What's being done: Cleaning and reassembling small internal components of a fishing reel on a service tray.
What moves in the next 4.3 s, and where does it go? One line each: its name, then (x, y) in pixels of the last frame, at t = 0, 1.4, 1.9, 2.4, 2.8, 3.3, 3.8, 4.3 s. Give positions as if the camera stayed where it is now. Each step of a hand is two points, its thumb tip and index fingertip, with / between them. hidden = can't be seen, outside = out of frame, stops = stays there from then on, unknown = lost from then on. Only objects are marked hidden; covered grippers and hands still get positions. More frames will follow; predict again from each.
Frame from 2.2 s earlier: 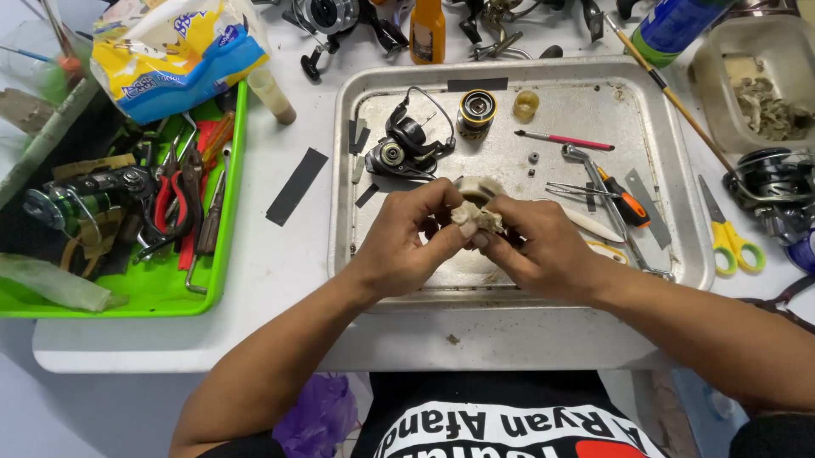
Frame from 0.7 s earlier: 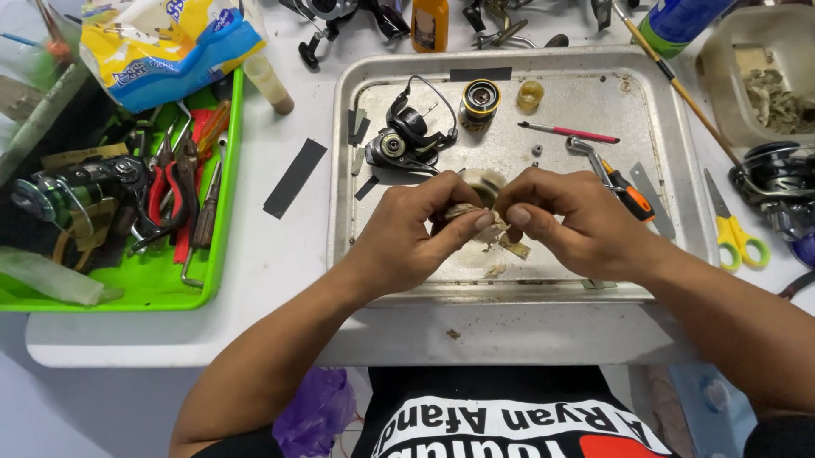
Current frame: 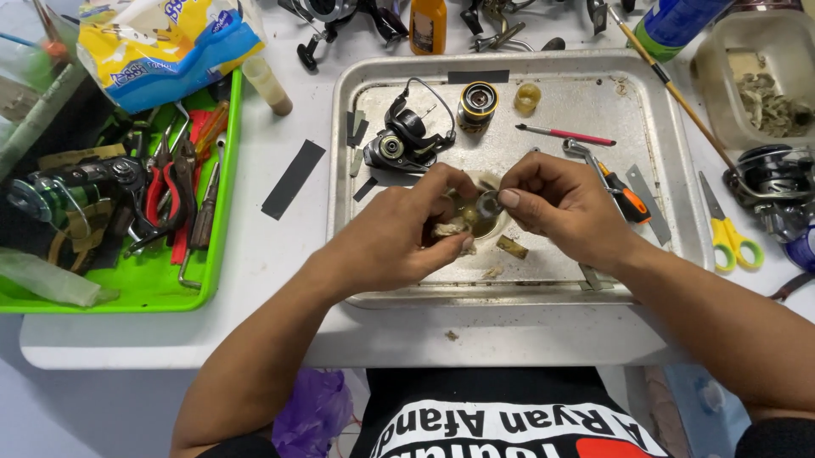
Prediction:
small metal washer: (488, 205) (478, 220) (484, 241) (489, 305) (499, 292) (494, 261) hidden hidden
small piece of sandpaper: (512, 247) (510, 250) (524, 257) (523, 281) (520, 263) (512, 246) (516, 270) (521, 265)
left hand: (465, 243)/(471, 194) (473, 219)/(461, 235) (476, 240)/(467, 248) (479, 301)/(472, 303) (484, 291)/(481, 295) (486, 267)/(499, 262) (484, 302)/(487, 301) (485, 299)/(489, 298)
right hand: (504, 198)/(496, 196) (514, 254)/(526, 244) (546, 270)/(532, 266) (537, 290)/(535, 282) (537, 264)/(534, 257) (548, 246)/(540, 227) (551, 281)/(523, 205) (548, 291)/(517, 191)

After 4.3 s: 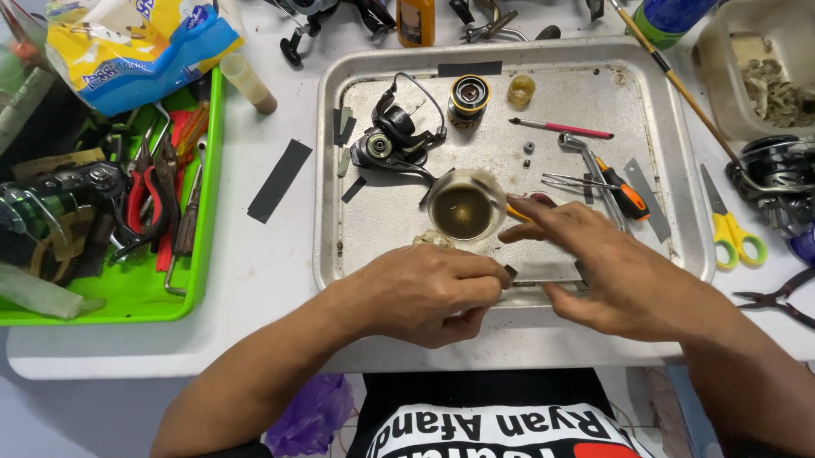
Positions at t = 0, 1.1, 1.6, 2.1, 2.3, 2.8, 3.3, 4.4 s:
small metal washer: hidden (496, 262) (492, 263) (492, 262) (486, 257) (480, 259) (482, 254) (476, 249)
small piece of sandpaper: (511, 271) (519, 253) (517, 260) (497, 269) (499, 269) (496, 267) hidden hidden
left hand: (475, 304)/(479, 304) (489, 258)/(478, 268) (486, 255)/(475, 270) (490, 255)/(483, 272) (483, 250)/(470, 263) (481, 248)/(459, 255) (487, 243)/(480, 242) (472, 233)/(485, 213)
right hand: (541, 294)/(507, 192) (531, 265)/(527, 256) (527, 264)/(531, 266) (514, 284)/(499, 271) (511, 284)/(505, 270) (517, 273)/(504, 265) (502, 273)/(496, 262) (501, 264)/(488, 250)

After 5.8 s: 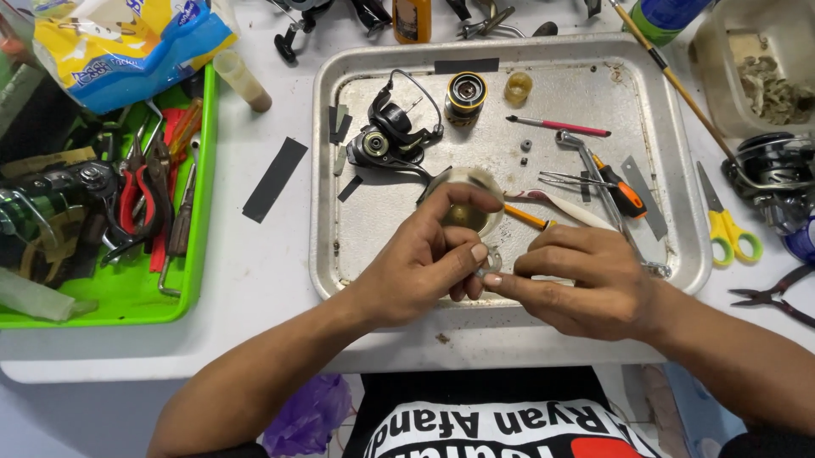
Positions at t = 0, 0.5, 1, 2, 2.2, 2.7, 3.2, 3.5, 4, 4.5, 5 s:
small metal washer: (489, 261) (490, 246) (489, 244) (501, 241) (505, 250) (508, 255) (501, 239) (499, 243) (495, 258) stops
small piece of sandpaper: hidden hidden (493, 259) hidden hidden hidden (507, 238) (504, 239) (502, 254) stops
left hand: (485, 247)/(498, 212) (484, 237)/(486, 216) (488, 248)/(484, 237) (495, 250)/(497, 248) (504, 259)/(505, 253) (509, 271)/(511, 258) (494, 252)/(493, 248) (497, 254)/(491, 247) (490, 254)/(494, 253) (489, 258)/(494, 255) (486, 259)/(493, 256)
right hand: (510, 286)/(489, 275) (513, 256)/(507, 251) (498, 278)/(502, 252) (516, 235)/(516, 233) (511, 238)/(514, 235) (507, 246)/(514, 235) (520, 241)/(518, 233) (506, 251)/(514, 254) (501, 270)/(510, 278) stops

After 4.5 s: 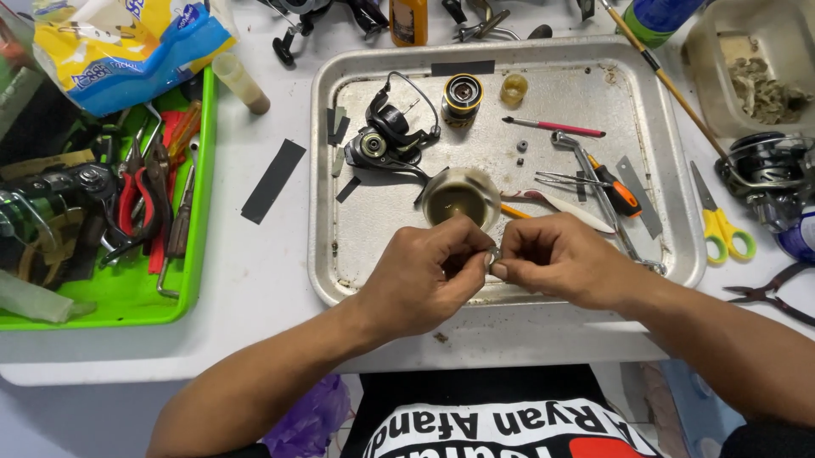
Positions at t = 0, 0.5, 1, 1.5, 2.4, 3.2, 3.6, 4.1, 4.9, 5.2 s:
right hand: (495, 273)/(507, 279) (497, 269)/(506, 276) (506, 260)/(514, 271) (497, 272)/(512, 282) (501, 263)/(522, 270) (502, 259)/(521, 270) (496, 266)/(515, 277) (496, 269)/(517, 279) (499, 261)/(522, 276) (495, 270)/(517, 283)

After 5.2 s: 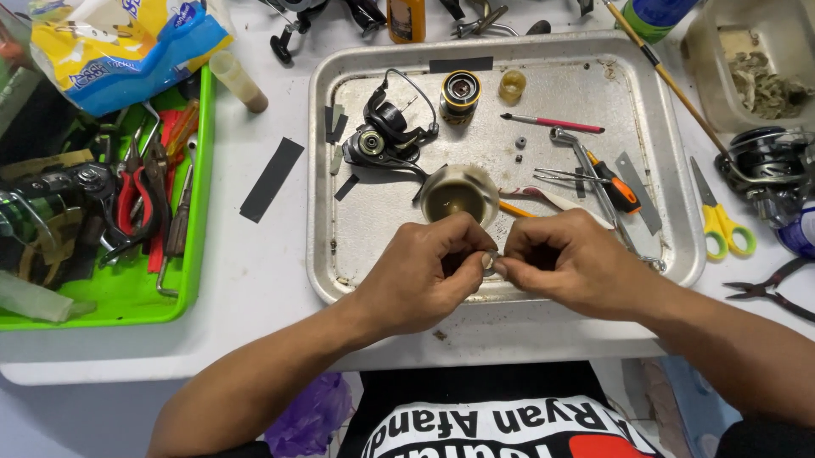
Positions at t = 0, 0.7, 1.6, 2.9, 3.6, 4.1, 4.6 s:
small metal washer: (490, 261) (491, 254) (491, 253) (489, 242) (489, 246) stops
small piece of sandpaper: (497, 258) (494, 255) (496, 250) (503, 240) (498, 238) (493, 244) (493, 247)
left hand: (480, 257)/(489, 256) (479, 249)/(487, 246) (480, 250)/(486, 250) (486, 240)/(483, 233) (485, 246)/(483, 243) (481, 249)/(479, 246) (482, 252)/(481, 248)
right hand: (494, 269)/(517, 281) (490, 272)/(509, 283) (495, 262)/(510, 275) (503, 243)/(520, 256) (504, 246)/(517, 257) (498, 260)/(510, 269) (491, 263)/(504, 271)

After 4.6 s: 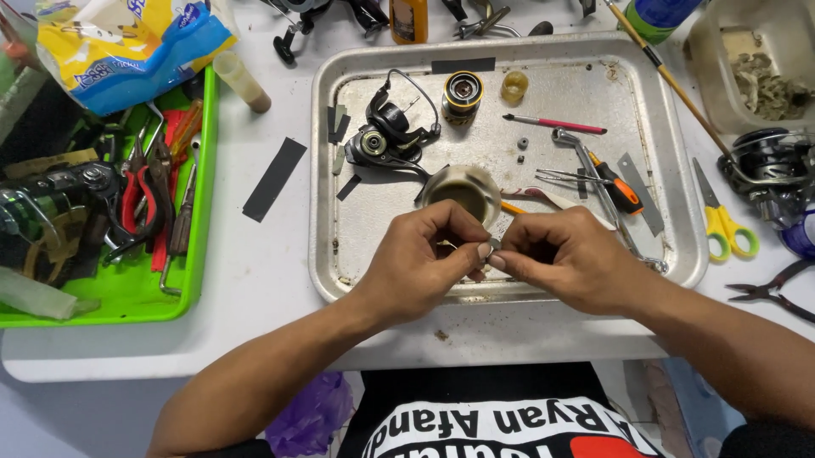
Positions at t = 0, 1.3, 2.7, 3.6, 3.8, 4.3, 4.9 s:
small metal washer: (490, 251) (499, 237) (507, 261) (507, 257) (507, 255) (504, 251) (509, 260)
small piece of sandpaper: (495, 246) (499, 225) hidden hidden hidden hidden hidden
left hand: (485, 251)/(483, 247) (495, 245)/(492, 223) (497, 256)/(503, 269) (494, 248)/(503, 261) (495, 247)/(505, 259) (491, 243)/(506, 253) (500, 249)/(512, 263)
right hand: (493, 262)/(507, 270) (505, 226)/(510, 240) (505, 235)/(522, 254) stops

